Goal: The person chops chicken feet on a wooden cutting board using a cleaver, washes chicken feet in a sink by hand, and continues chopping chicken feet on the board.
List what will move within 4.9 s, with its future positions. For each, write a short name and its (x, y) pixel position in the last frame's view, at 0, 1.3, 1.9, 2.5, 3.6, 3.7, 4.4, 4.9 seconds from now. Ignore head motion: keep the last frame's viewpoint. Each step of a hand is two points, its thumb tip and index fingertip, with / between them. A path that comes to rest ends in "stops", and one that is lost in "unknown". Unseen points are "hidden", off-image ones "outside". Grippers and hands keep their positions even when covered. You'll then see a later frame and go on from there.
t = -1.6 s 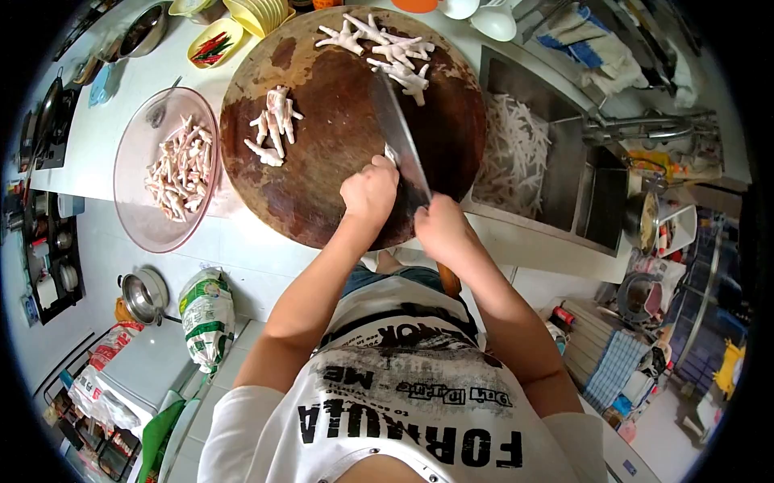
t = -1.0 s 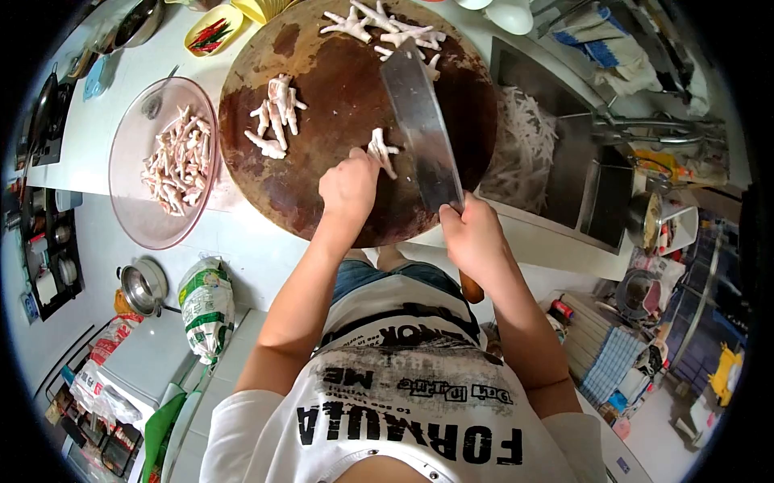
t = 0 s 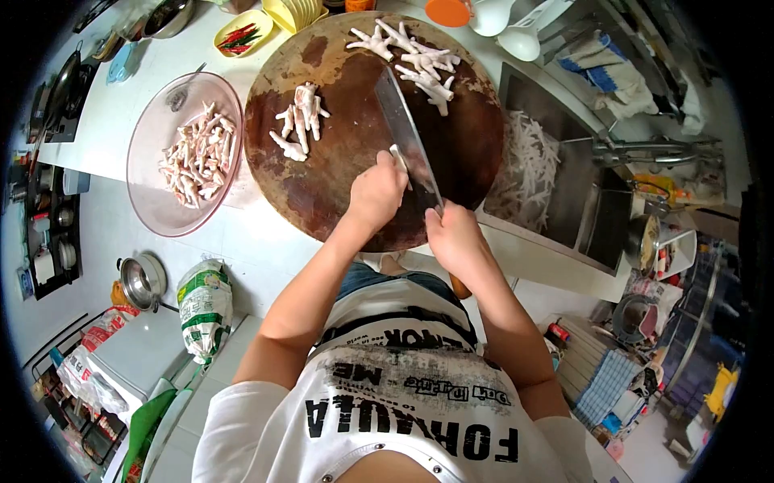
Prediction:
steel cleaver with wooden handle: (411, 145) (393, 151) (388, 180) (399, 167) (367, 124) (367, 123) (483, 144) (477, 157)
raw chicken foot: (398, 162) (381, 181) (371, 178) (374, 172) (375, 172) (372, 169) (386, 174) (361, 127)
left hand: (399, 171)/(387, 168) (374, 181)/(363, 184) (367, 186)/(357, 189) (372, 182)/(361, 181) (368, 183)/(360, 183) (370, 179)/(361, 180) (378, 189)/(369, 168) (370, 154)/(380, 137)
right hand: (429, 209)/(434, 219) (417, 209)/(426, 220) (407, 245)/(410, 244) (402, 233)/(402, 247) (383, 183)/(396, 202) (386, 184)/(397, 203) (485, 218)/(485, 241) (478, 219)/(475, 236)

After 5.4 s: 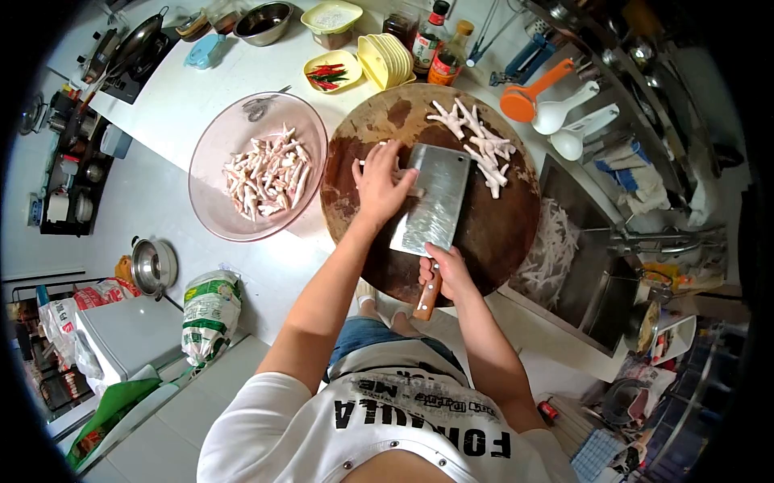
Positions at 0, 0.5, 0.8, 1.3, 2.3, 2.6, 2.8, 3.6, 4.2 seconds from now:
steel cleaver with wooden handle: (433, 208) (353, 180) (337, 142) (601, 227) (502, 234) (474, 254) (467, 246) (454, 211) (442, 215)
bunch of chopped chicken feet pieces: (387, 169) (342, 135) (257, 167) hidden hidden hidden hidden hidden hidden
raw chicken foot: (483, 161) (483, 161) (483, 161) (483, 161) (445, 221) (448, 226) (451, 225) (446, 222) (445, 231)
left hand: (415, 173)/(398, 147) (353, 151)/(347, 134) (241, 151)/(247, 147) (462, 183)/(469, 165) (442, 219)/(427, 220) (445, 232)/(432, 238) (444, 232)/(432, 237) (442, 231)/(431, 236) (437, 232)/(428, 238)
right hand: (426, 244)/(426, 250) (360, 226)/(365, 234) (352, 190)/(355, 204) (578, 280)/(568, 302) (499, 289)/(497, 293) (478, 297)/(476, 294) (471, 299)/(471, 289) (465, 247)/(466, 254) (464, 259)/(464, 264)

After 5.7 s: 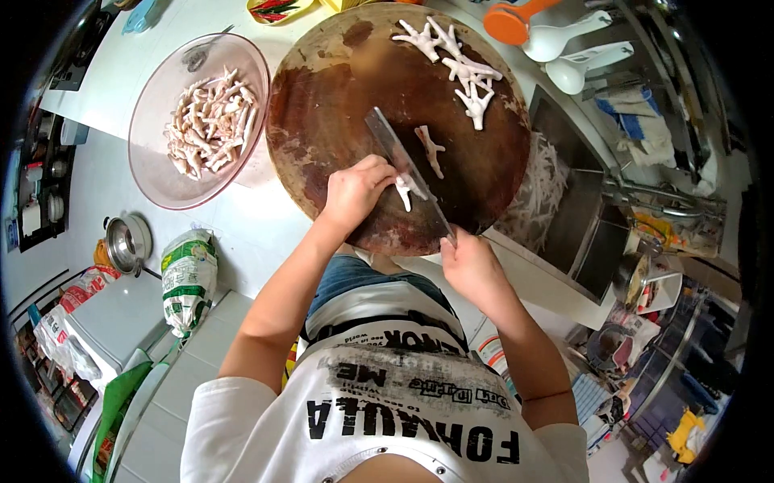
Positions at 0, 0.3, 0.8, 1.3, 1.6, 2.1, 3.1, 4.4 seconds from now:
steel cleaver with wooden handle: (411, 175) (399, 161) (372, 130) (395, 155) (388, 137) (479, 172) (264, 125) (473, 160)
raw chicken foot: (406, 187) (406, 184) (390, 163) (382, 168) (382, 168) (416, 165) (177, 103) hidden
raw chicken foot: (475, 107) (475, 107) (475, 107) (475, 107) (475, 107) (475, 107) (475, 107) (414, 167)
left hand: (392, 180)/(392, 174) (391, 179)/(390, 173) (369, 158)/(370, 150) (439, 128)/(435, 77) (377, 114)/(364, 76) (412, 161)/(397, 126) (219, 106)/(194, 94) (408, 168)/(389, 172)
right hand: (445, 242)/(447, 241) (435, 225)/(440, 225) (415, 190)/(424, 201) (411, 188)/(421, 195) (418, 188)/(427, 197) (490, 219)/(494, 237) (309, 184)/(324, 203) (482, 226)/(476, 222)

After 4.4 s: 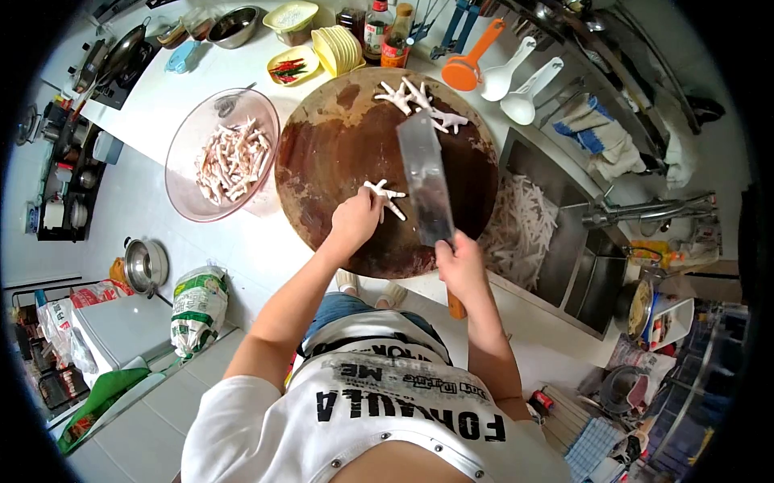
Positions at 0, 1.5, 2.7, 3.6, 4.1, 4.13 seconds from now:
steel cleaver with wooden handle: (427, 185) (370, 165) (413, 199) (381, 191) (368, 156) (368, 156)
left hand: (382, 199)/(368, 205) (384, 195)/(374, 201) (369, 206)/(361, 209) (374, 197)/(374, 192) (372, 190)/(371, 187) (370, 188)/(369, 185)
right hand: (437, 239)/(435, 238) (405, 211)/(411, 217) (427, 256)/(429, 261) (391, 249)/(396, 253) (382, 217)/(388, 225) (384, 216)/(389, 223)

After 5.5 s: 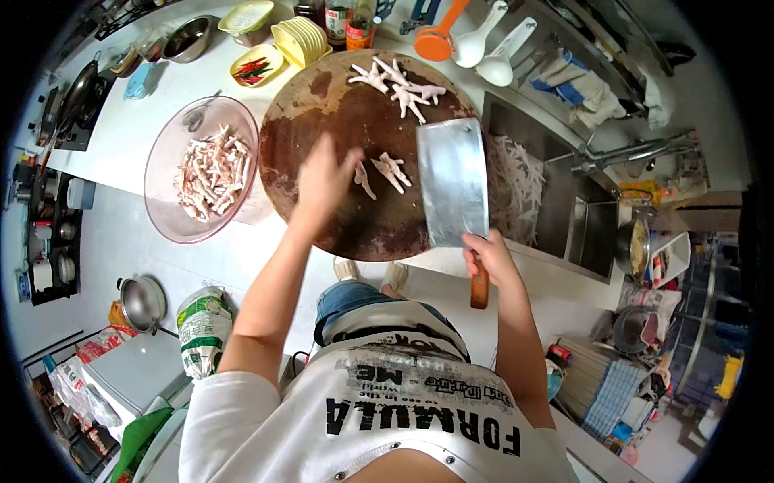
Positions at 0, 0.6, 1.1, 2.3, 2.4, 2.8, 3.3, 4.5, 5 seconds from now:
steel cleaver with wooden handle: (453, 190) (332, 169) (415, 130) (444, 163) (440, 169) (425, 167) (419, 167) (379, 131) (390, 126)
raw chicken foot: (377, 174) (297, 132) hidden hidden hidden hidden hidden hidden hidden
raw chicken foot: (371, 77) (371, 77) (371, 77) (383, 142) (384, 162) (397, 169) stops
left hand: (363, 151)/(336, 149) (306, 140)/(290, 130) (296, 123)/(291, 121) (376, 137)/(371, 140) (375, 158)/(371, 164) (386, 165)/(369, 167) (398, 172)/(385, 167) (394, 176)/(385, 177) (396, 174)/(387, 175)
right hand: (465, 234)/(469, 249) (354, 213)/(364, 221) (434, 173)/(432, 189) (462, 213)/(458, 224) (457, 218)/(458, 231) (451, 219)/(448, 214) (451, 215)/(451, 215) (419, 180)/(426, 189) (421, 184)/(426, 194)

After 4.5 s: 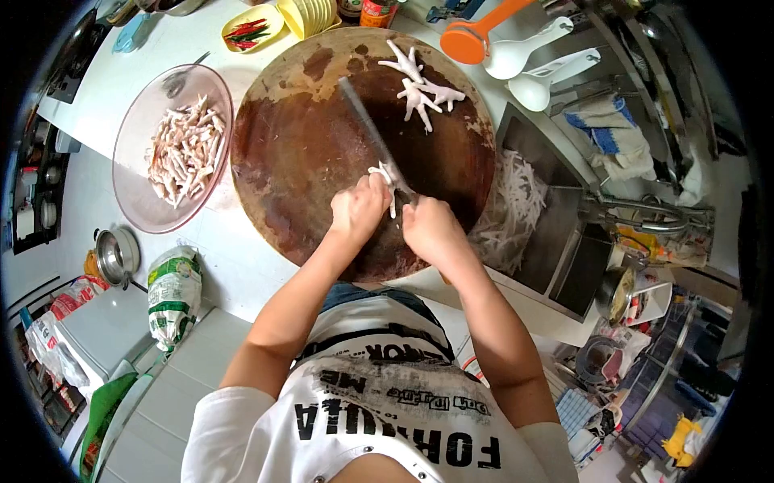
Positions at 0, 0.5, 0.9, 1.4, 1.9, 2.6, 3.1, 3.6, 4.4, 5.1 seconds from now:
steel cleaver with wooden handle: (373, 139) (387, 139) (416, 213) (403, 212) (385, 209) (374, 169) (383, 208) (393, 213) (389, 224) (481, 176)
raw chicken foot: (386, 182) (386, 188) (374, 196) (373, 204) (373, 203) (364, 200) (364, 200) (364, 200) (375, 173) hidden
left hand: (381, 189)/(371, 189) (383, 193)/(372, 192) (357, 198)/(341, 201) (360, 197)/(351, 191) (361, 194)/(356, 191) (344, 158)/(325, 149) (438, 192)/(448, 138) (351, 132)/(336, 108) (396, 194)/(373, 168) (205, 111)/(205, 112)
right hand: (408, 209)/(414, 218) (408, 219)/(412, 228) (431, 275)/(434, 286) (413, 279)/(413, 274) (404, 276)/(407, 276) (396, 235)/(401, 248) (393, 246)/(394, 247) (411, 276)/(412, 293) (399, 267)/(403, 275) (478, 237)/(471, 251)

